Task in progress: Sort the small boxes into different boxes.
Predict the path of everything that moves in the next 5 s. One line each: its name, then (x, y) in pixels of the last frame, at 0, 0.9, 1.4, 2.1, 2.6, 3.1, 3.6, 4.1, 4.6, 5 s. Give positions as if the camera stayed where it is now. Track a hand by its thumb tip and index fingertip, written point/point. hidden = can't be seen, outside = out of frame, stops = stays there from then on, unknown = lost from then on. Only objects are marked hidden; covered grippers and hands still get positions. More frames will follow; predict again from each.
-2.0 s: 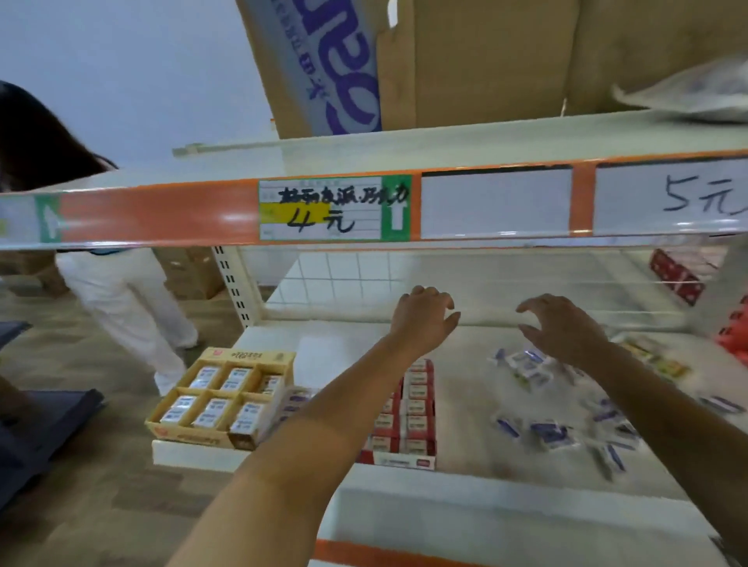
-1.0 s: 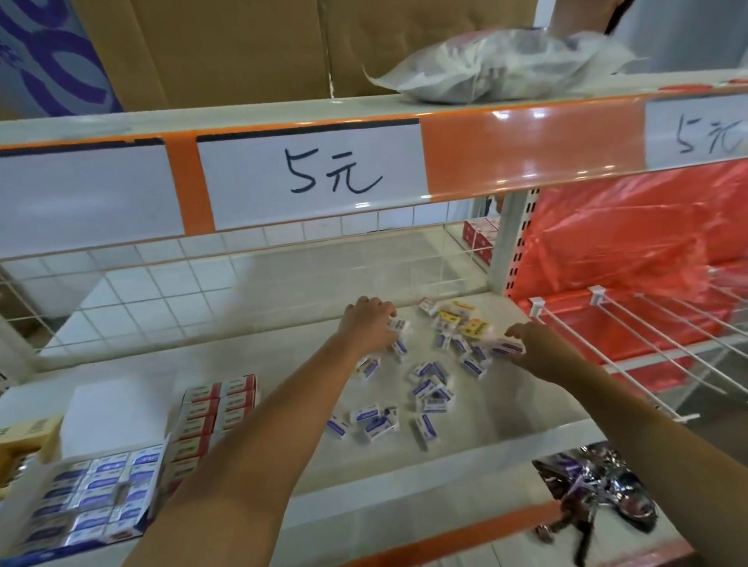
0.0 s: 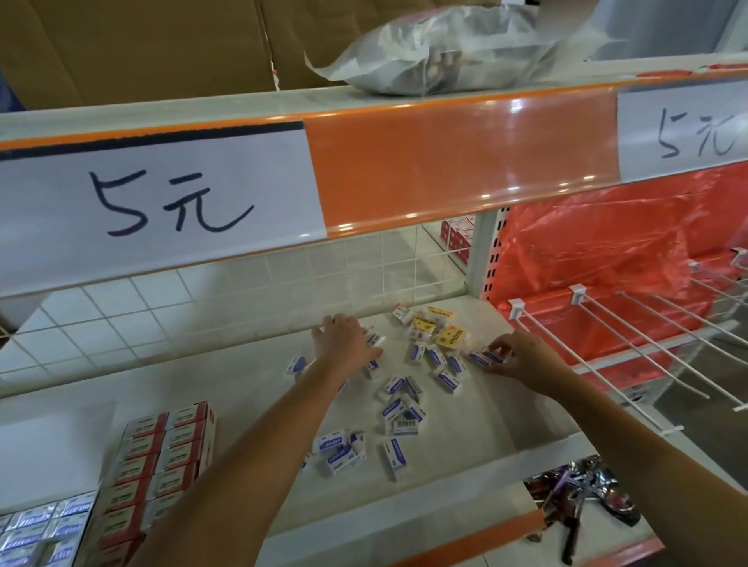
yellow and white 2B eraser: (373, 338) (369, 339) (369, 352) (245, 437) (11, 554) outside outside outside outside outside
blue and white eraser: (493, 355) (491, 362) (494, 357) (316, 418) (126, 495) outside (15, 532) (22, 549) (35, 551) (56, 547)
left hand: (379, 344)/(350, 319) (378, 354)/(361, 320) (381, 369)/(369, 326) (266, 451)/(242, 397) outside/(33, 509) outside outside outside outside outside
right hand: (485, 367)/(490, 348) (495, 374)/(483, 353) (493, 362)/(492, 351) (319, 428)/(310, 409) (122, 502)/(117, 480) outside (8, 533)/(7, 510) (15, 538)/(27, 505) (21, 542)/(37, 510) (45, 538)/(55, 510)

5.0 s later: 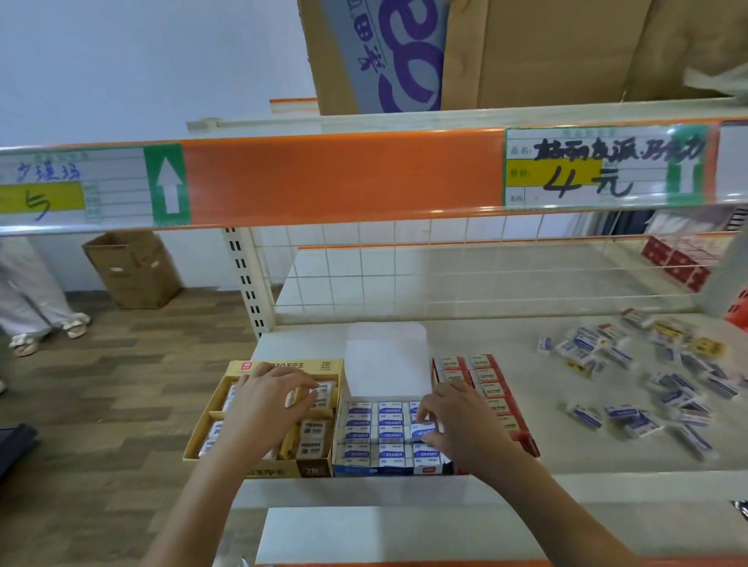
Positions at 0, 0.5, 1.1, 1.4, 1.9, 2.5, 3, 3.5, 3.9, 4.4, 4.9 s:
yellow and white 2B eraser: (573, 352) (573, 352) (573, 352) (573, 352) (573, 352) (576, 362) (584, 358) (659, 361) (688, 383) (689, 390) (654, 391)
yellow and white 2B eraser: (707, 347) (707, 347) (707, 347) (707, 347) (707, 347) (687, 343) (721, 337) (697, 375) (716, 393) (726, 405) (719, 407)
left hand: (317, 385)/(320, 375) (390, 366)/(392, 358) (592, 346)/(586, 337) (606, 346)/(595, 332) (600, 360)/(556, 345) (600, 371)/(562, 347) (595, 367)/(572, 336) (668, 380)/(651, 342) (698, 410)/(690, 360) (692, 405)/(674, 373) (655, 399)/(642, 397)
right hand: (415, 423)/(411, 406) (422, 405)/(418, 392) (647, 378)/(640, 363) (718, 384)/(711, 374) (745, 360)/(719, 340) (702, 348)/(689, 331) (714, 342)/(713, 332) (700, 364)/(692, 377) (707, 380)/(692, 400) (718, 393)/(698, 409) (724, 394)/(706, 400)

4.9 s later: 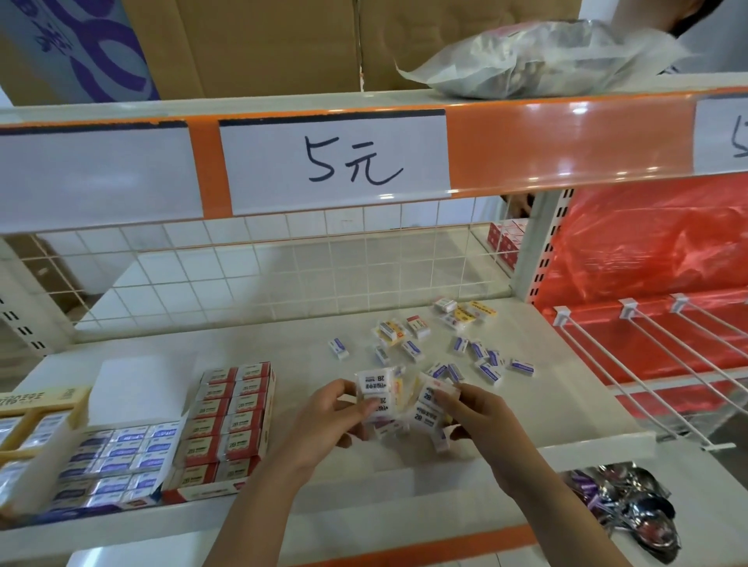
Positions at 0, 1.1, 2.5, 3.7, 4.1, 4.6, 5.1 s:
yellow and white 2B eraser: (376, 393) (118, 442) outside outside stops
yellow and white 2B eraser: (430, 403) (195, 431) outside outside stops
left hand: (376, 401)/(372, 399) (99, 437)/(108, 448) outside (99, 329)/(113, 326) (254, 305)/(261, 296) (380, 323)/(380, 310) (395, 337)/(383, 318)
right hand: (435, 390)/(424, 397) (194, 416)/(200, 430) outside (148, 331)/(150, 319) (321, 326)/(326, 309) (471, 353)/(470, 346) (486, 368)/(484, 349)

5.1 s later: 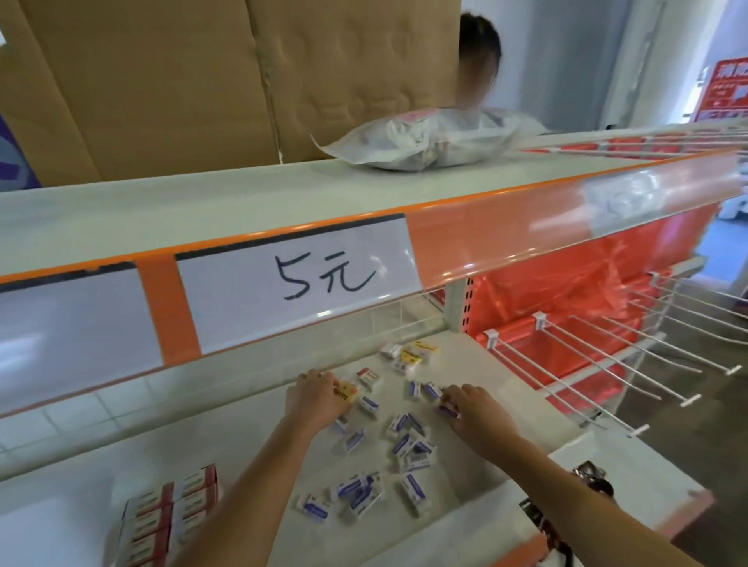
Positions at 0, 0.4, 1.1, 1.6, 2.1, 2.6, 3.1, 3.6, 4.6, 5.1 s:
yellow and white 2B eraser: (346, 392) (348, 393) (359, 395) (343, 413) (284, 511) outside outside outside outside outside
blue and white eraser: (450, 409) (458, 405) (471, 403) (445, 425) (329, 498) outside outside outside outside hidden
left hand: (350, 396)/(333, 378) (356, 395)/(331, 376) (363, 392)/(347, 398) (349, 418)/(348, 432) (281, 493)/(280, 519) outside outside outside outside outside
right hand: (444, 407)/(437, 388) (440, 402)/(436, 386) (447, 401)/(442, 386) (419, 423)/(414, 408) (332, 490)/(325, 474) outside outside outside outside outside

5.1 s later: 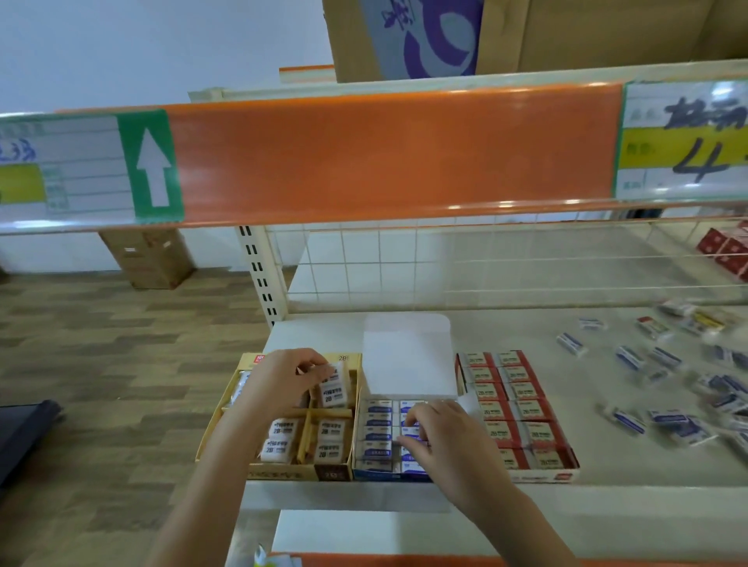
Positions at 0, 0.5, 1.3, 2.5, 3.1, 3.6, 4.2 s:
red and white eraser: (653, 327) (653, 327) (653, 327) (654, 328) (699, 322) (670, 354) (447, 419)
blue and white eraser: outside outside outside outside outside (732, 395) (531, 441)
left hand: (329, 364)/(329, 365) (351, 361)/(343, 347) (660, 365)/(640, 357) (655, 331)/(668, 322) (717, 331)/(706, 314) (672, 332)/(665, 346) (427, 425)/(437, 423)
right hand: (388, 429)/(398, 413) (479, 366)/(477, 355) (727, 403)/(726, 401) outside outside (729, 407)/(727, 391) (525, 445)/(513, 419)

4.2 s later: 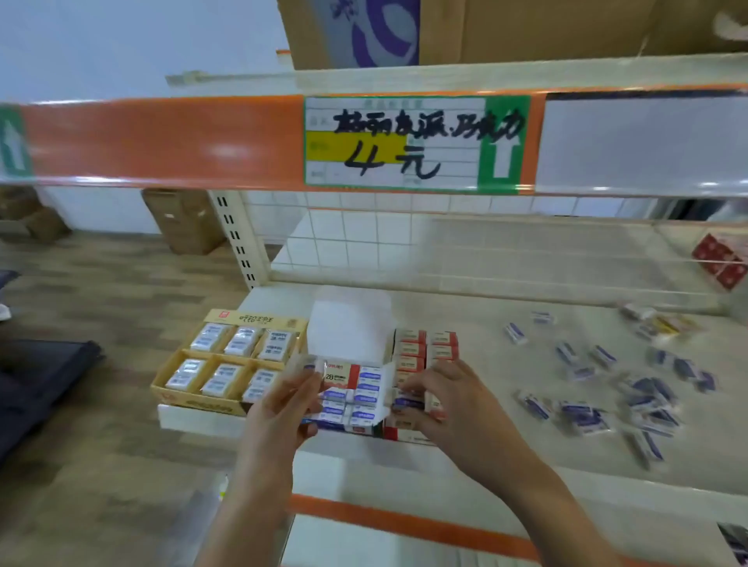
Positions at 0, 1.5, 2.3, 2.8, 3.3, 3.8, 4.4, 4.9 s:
red and white eraser: (338, 374) (250, 373) (406, 395) (442, 406) (412, 420) hidden hidden hidden
blue and white eraser: (408, 402) (328, 398) hidden hidden hidden hidden hidden hidden
blue and white eraser: (535, 406) (535, 406) (535, 406) (535, 406) (535, 406) (556, 412) (581, 421) (581, 422)
blue and white eraser: (651, 447) (651, 447) (651, 447) (651, 447) (651, 447) (651, 447) (647, 444) (637, 439)
left hand: (317, 376)/(323, 374) (231, 371)/(233, 374) (395, 388)/(390, 394) (439, 396)/(428, 395) (440, 415)/(432, 411) (473, 420)/(465, 398) (611, 427)/(598, 402) (603, 438)/(596, 418)
right hand: (396, 403)/(397, 382) (312, 394)/(319, 379) (448, 400)/(451, 385) (464, 409)/(459, 392) (464, 413)/(459, 398) (515, 405)/(511, 390) (637, 433)/(643, 427) (638, 430)/(633, 414)

